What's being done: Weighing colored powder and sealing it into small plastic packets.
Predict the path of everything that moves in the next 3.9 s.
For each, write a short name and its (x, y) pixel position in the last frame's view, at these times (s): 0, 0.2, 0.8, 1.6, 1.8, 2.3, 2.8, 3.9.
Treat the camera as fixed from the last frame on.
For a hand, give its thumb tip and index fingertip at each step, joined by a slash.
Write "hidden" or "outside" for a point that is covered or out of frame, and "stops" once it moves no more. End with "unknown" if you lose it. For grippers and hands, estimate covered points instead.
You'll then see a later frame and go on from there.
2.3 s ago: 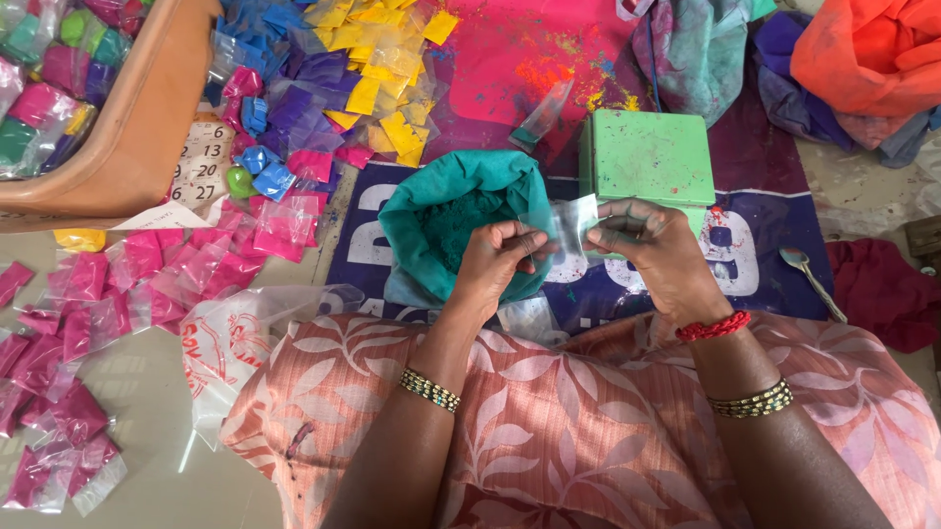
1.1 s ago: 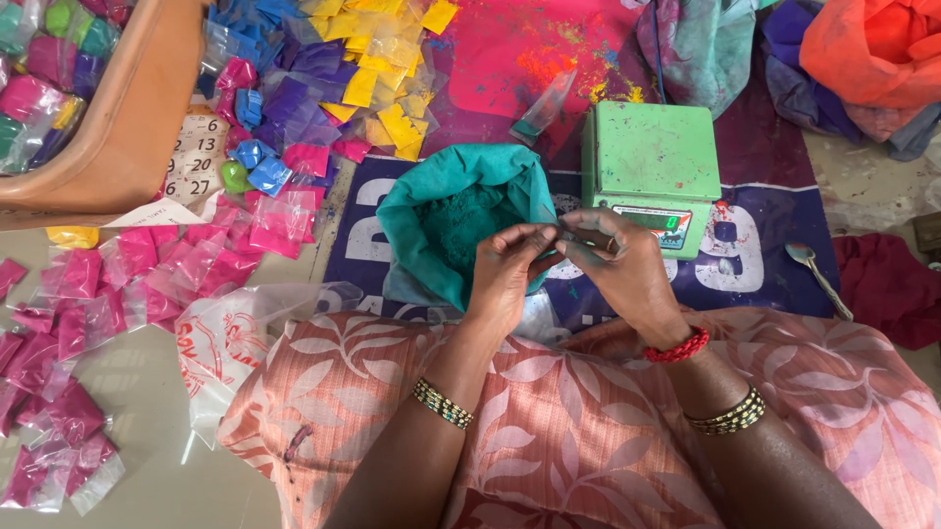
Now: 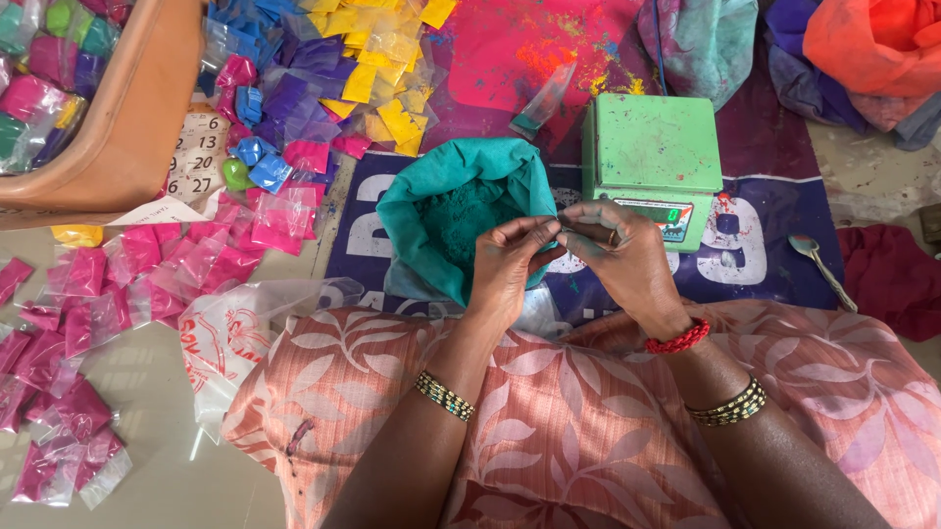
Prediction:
left hand: (551, 225)/(556, 223) (549, 222)/(555, 224) (546, 224)/(554, 222) (550, 225)/(555, 231) (553, 223)/(557, 231) (551, 224)/(558, 229) (552, 225)/(559, 230) (571, 239)/(558, 229)

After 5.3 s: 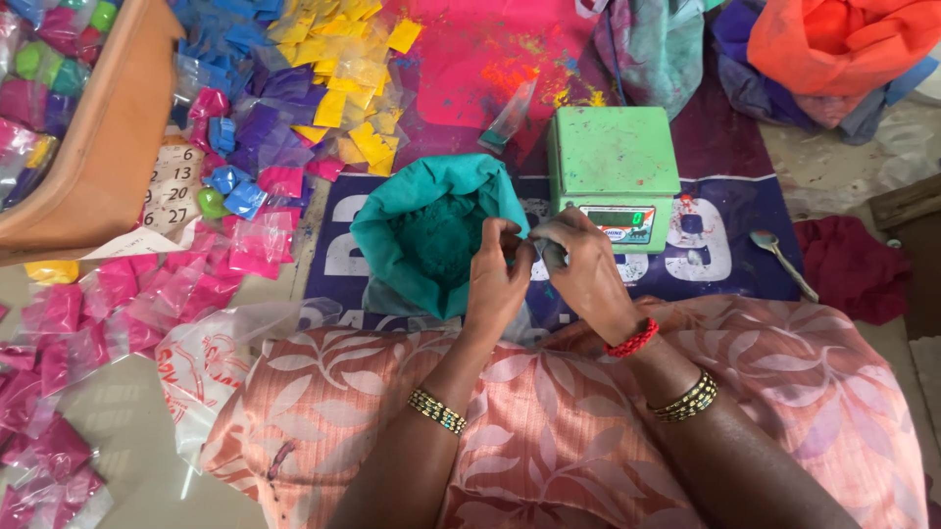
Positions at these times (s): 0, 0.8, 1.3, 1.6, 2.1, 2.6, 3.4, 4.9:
small clear plastic packet: (529, 242) (534, 246) (540, 242) (542, 252) (542, 229) (537, 235) (536, 245) (398, 182)
left hand: (526, 241)/(516, 230) (528, 245)/(521, 231) (535, 250)/(529, 238) (539, 266)/(534, 239) (553, 266)/(537, 210) (543, 279)/(537, 220) (533, 267)/(527, 225) (427, 195)/(385, 172)
right hand: (550, 247)/(535, 232) (554, 265)/(545, 247) (552, 262)/(546, 242) (556, 256)/(540, 225) (555, 241)/(551, 213) (560, 258)/(537, 246) (544, 259)/(535, 235) (523, 222)/(510, 212)

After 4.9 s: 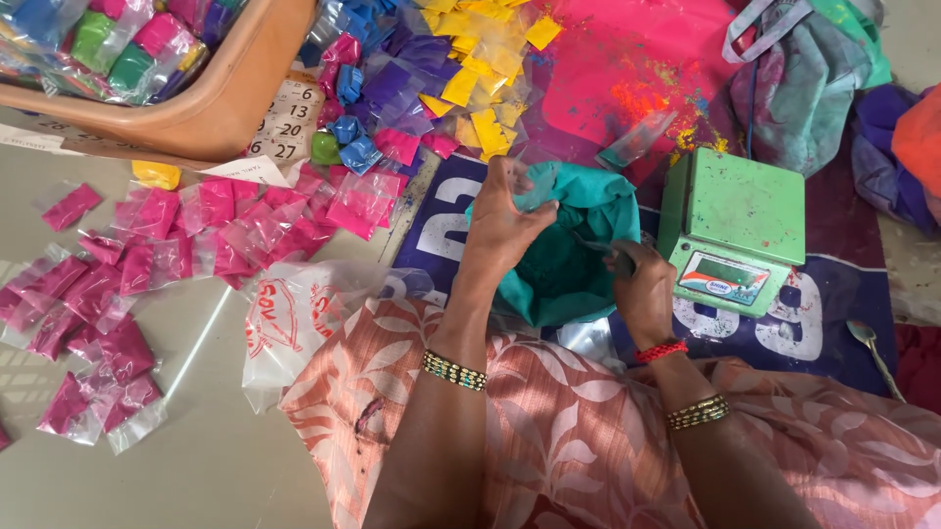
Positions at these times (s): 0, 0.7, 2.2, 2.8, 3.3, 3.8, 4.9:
small clear plastic packet: (532, 185) (535, 194) (539, 202) (554, 217) (588, 232) (555, 203) (574, 207)
metal spoon: (603, 248) (604, 259) (609, 253) (652, 232) (667, 233) (621, 241) (683, 203)
left hand: (556, 205)/(523, 173) (555, 218)/(524, 180) (552, 227)/(524, 189) (556, 245)/(539, 202) (592, 262)/(578, 211) (566, 228)/(540, 187) (578, 235)/(556, 193)
right hand: (625, 255)/(614, 242) (623, 261)/(616, 253) (646, 263)/(642, 258) (695, 250)/(693, 242) (698, 238)/(688, 224) (660, 250)/(655, 236) (733, 218)/(726, 211)

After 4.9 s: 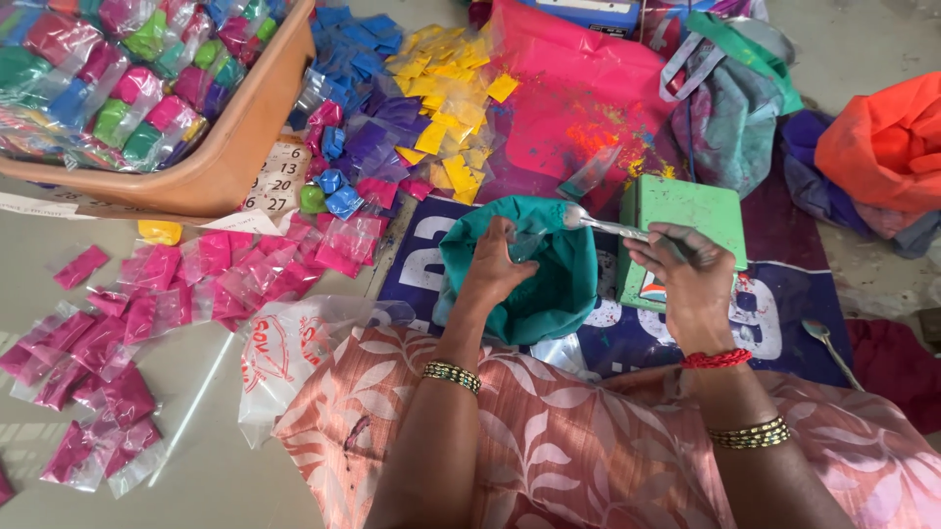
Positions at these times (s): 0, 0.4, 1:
metal spoon: (612, 228) (593, 257) (566, 300)
left hand: (535, 265)/(511, 231) (540, 268)/(515, 227) (534, 237)/(550, 215)
right hand: (656, 237)/(650, 232) (617, 248)/(606, 232) (596, 228)/(594, 206)

